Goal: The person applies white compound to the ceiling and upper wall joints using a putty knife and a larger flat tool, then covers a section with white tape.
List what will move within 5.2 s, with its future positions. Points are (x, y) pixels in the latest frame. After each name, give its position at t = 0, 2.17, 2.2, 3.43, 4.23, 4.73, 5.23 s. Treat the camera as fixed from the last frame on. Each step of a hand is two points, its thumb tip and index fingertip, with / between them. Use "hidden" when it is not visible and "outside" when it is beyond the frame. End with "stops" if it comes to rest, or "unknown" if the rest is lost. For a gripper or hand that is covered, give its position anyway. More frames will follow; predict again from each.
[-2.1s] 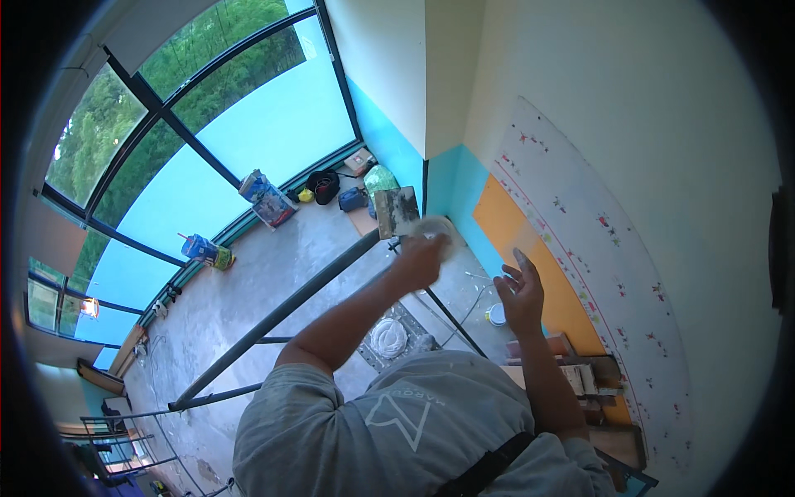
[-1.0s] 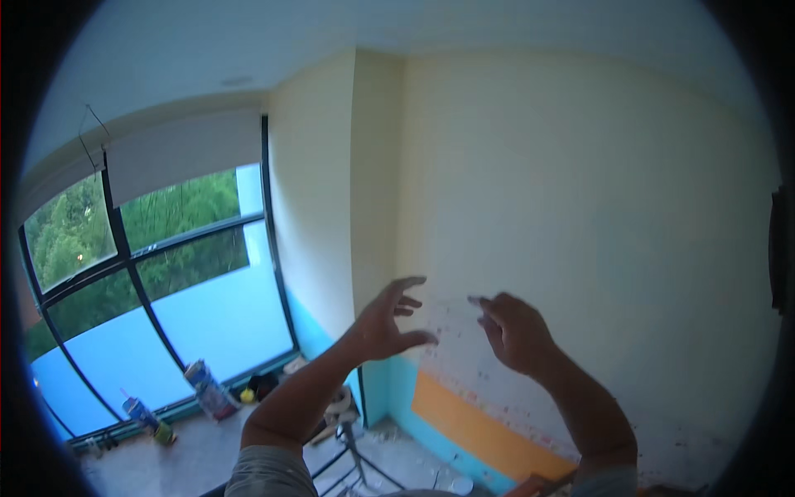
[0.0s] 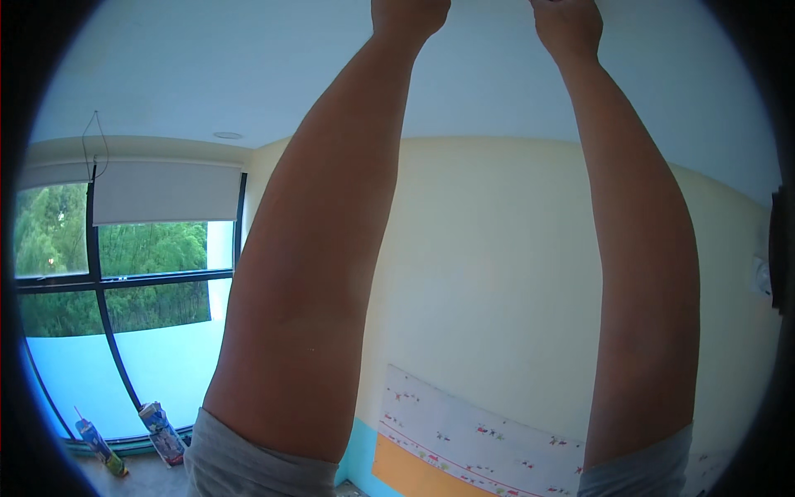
roll of white mesh tape: (301, 451) (301, 451) (301, 451) (301, 451) (301, 451) (302, 449) (307, 435)
left hand: outside (464, 7)/(444, 1) (464, 6)/outside (455, 19)/outside (295, 443)/(287, 431) (303, 464)/(303, 456) (315, 455)/(315, 452)
right hand: outside (532, 6)/outside (529, 7)/outside (532, 26)/outside (432, 407)/(441, 411) outside (416, 490)/(418, 487)

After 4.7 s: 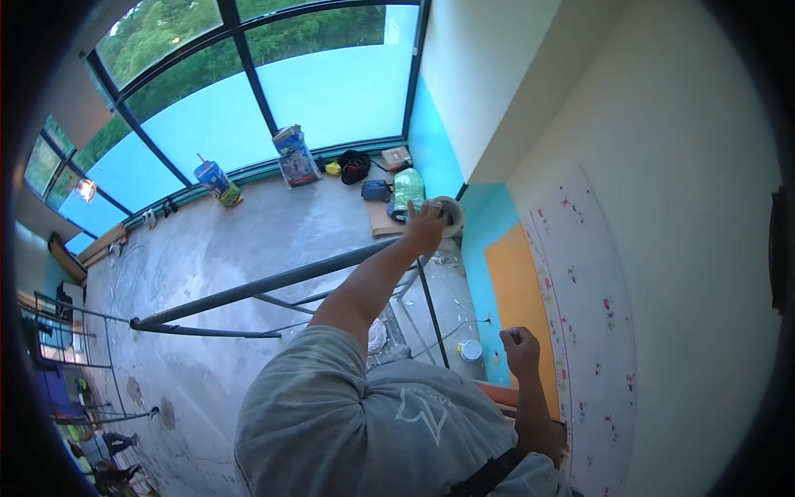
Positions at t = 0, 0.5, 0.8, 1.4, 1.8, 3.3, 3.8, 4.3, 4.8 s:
roll of white mesh tape: (446, 216) (464, 207) (492, 284) (495, 267) hidden hidden hidden hidden (632, 230)
left hand: (437, 234)/(443, 223) (459, 233)/(461, 229) (482, 308)/(488, 293) (478, 308)/(487, 272) unknown
right hand: (501, 333)/(506, 337) (525, 332)/(527, 328) (519, 283)/(521, 260) (546, 245)/(553, 239) unknown

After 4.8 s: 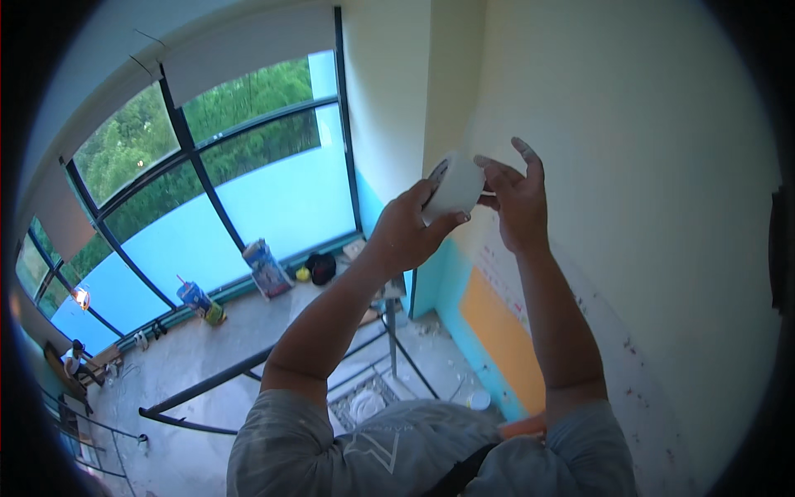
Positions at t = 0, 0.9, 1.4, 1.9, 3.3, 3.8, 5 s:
roll of white mesh tape: (455, 189) (467, 341) (469, 344) (464, 359) (471, 367) (452, 336) (394, 275)
wide putty scraper with wooden handle: (391, 288) (389, 282) (449, 320) (456, 336) (384, 276) stops
left hand: (461, 215)/(440, 191) (381, 302)/(375, 295) (429, 329)/(442, 319) (432, 344)/(448, 336) (390, 300)/(397, 283) (434, 336)/(433, 323) (409, 284)/(399, 267)
right hand: (490, 166)/(497, 150) (473, 337)/(481, 320) (471, 342)/(480, 320) (467, 351)/(472, 325) (474, 365)/(488, 343) (461, 331)/(475, 315) (487, 319)/(492, 303)

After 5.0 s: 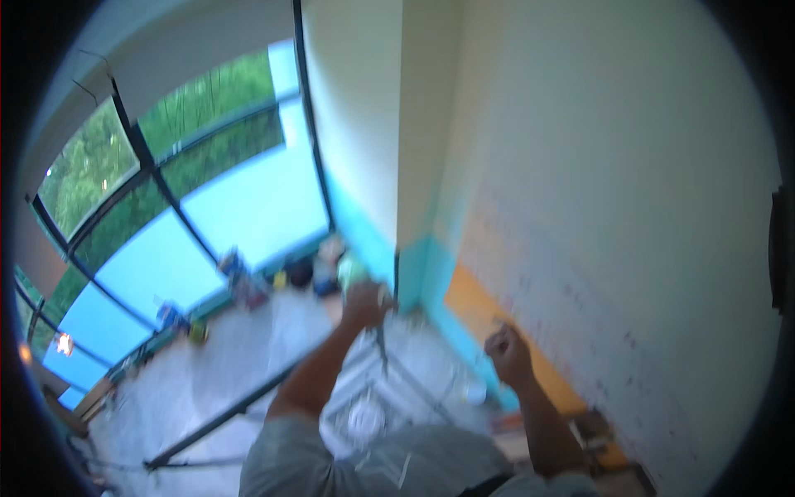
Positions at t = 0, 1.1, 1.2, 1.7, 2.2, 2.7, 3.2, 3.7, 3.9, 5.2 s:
roll of white mesh tape: (379, 298) hidden hidden hidden hidden hidden hidden hidden hidden (359, 300)

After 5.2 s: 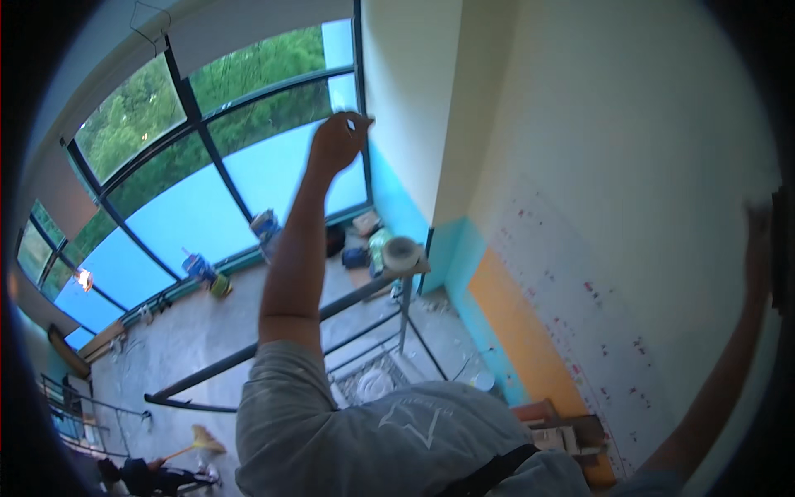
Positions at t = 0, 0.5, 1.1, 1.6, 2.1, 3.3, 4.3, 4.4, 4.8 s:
roll of white mesh tape: (400, 253) (402, 258) (446, 269) (477, 318) (652, 134) hidden (470, 318) (471, 323) (477, 332)
left hand: (370, 121)/(364, 125) (405, 284)/(397, 265) (429, 297)/(427, 281) (457, 337)/(459, 312) (547, 164)/(539, 135) unknown
right hand: (753, 215)/(758, 203) (530, 391)/(532, 400) (494, 329)/(502, 317) (482, 315)/(489, 308) (612, 94)/(610, 93) unknown

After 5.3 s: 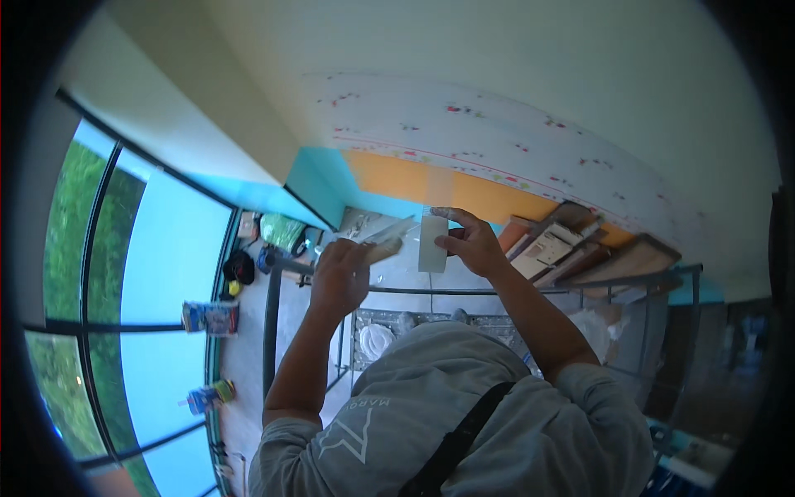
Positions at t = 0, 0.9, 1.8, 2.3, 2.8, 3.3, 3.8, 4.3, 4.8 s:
roll of white mesh tape: (432, 244) (469, 262) (327, 375) (325, 358) (328, 329) (375, 264) (418, 260) (396, 265) (345, 251)
wide putty scraper with wooden handle: (385, 240) (426, 267) (318, 410) (313, 396) (309, 368) (258, 282) (267, 260) (263, 262) (235, 282)
left hand: (364, 259)/(368, 249) (412, 270)/(417, 260) (358, 382)/(342, 383) (354, 373)/(335, 376) (353, 346)/(317, 342) (282, 291)/(269, 269) (291, 264)/(287, 254) (289, 263)/(282, 254) (357, 279)/(343, 265)
right hand: (438, 242)/(435, 213) (471, 260)/(462, 233) (327, 374)/(305, 367) (323, 350)/(307, 338) (330, 324)/(316, 309) (377, 257)/(372, 222) (424, 251)/(429, 219) (400, 256)/(403, 223) (356, 237)/(360, 209)

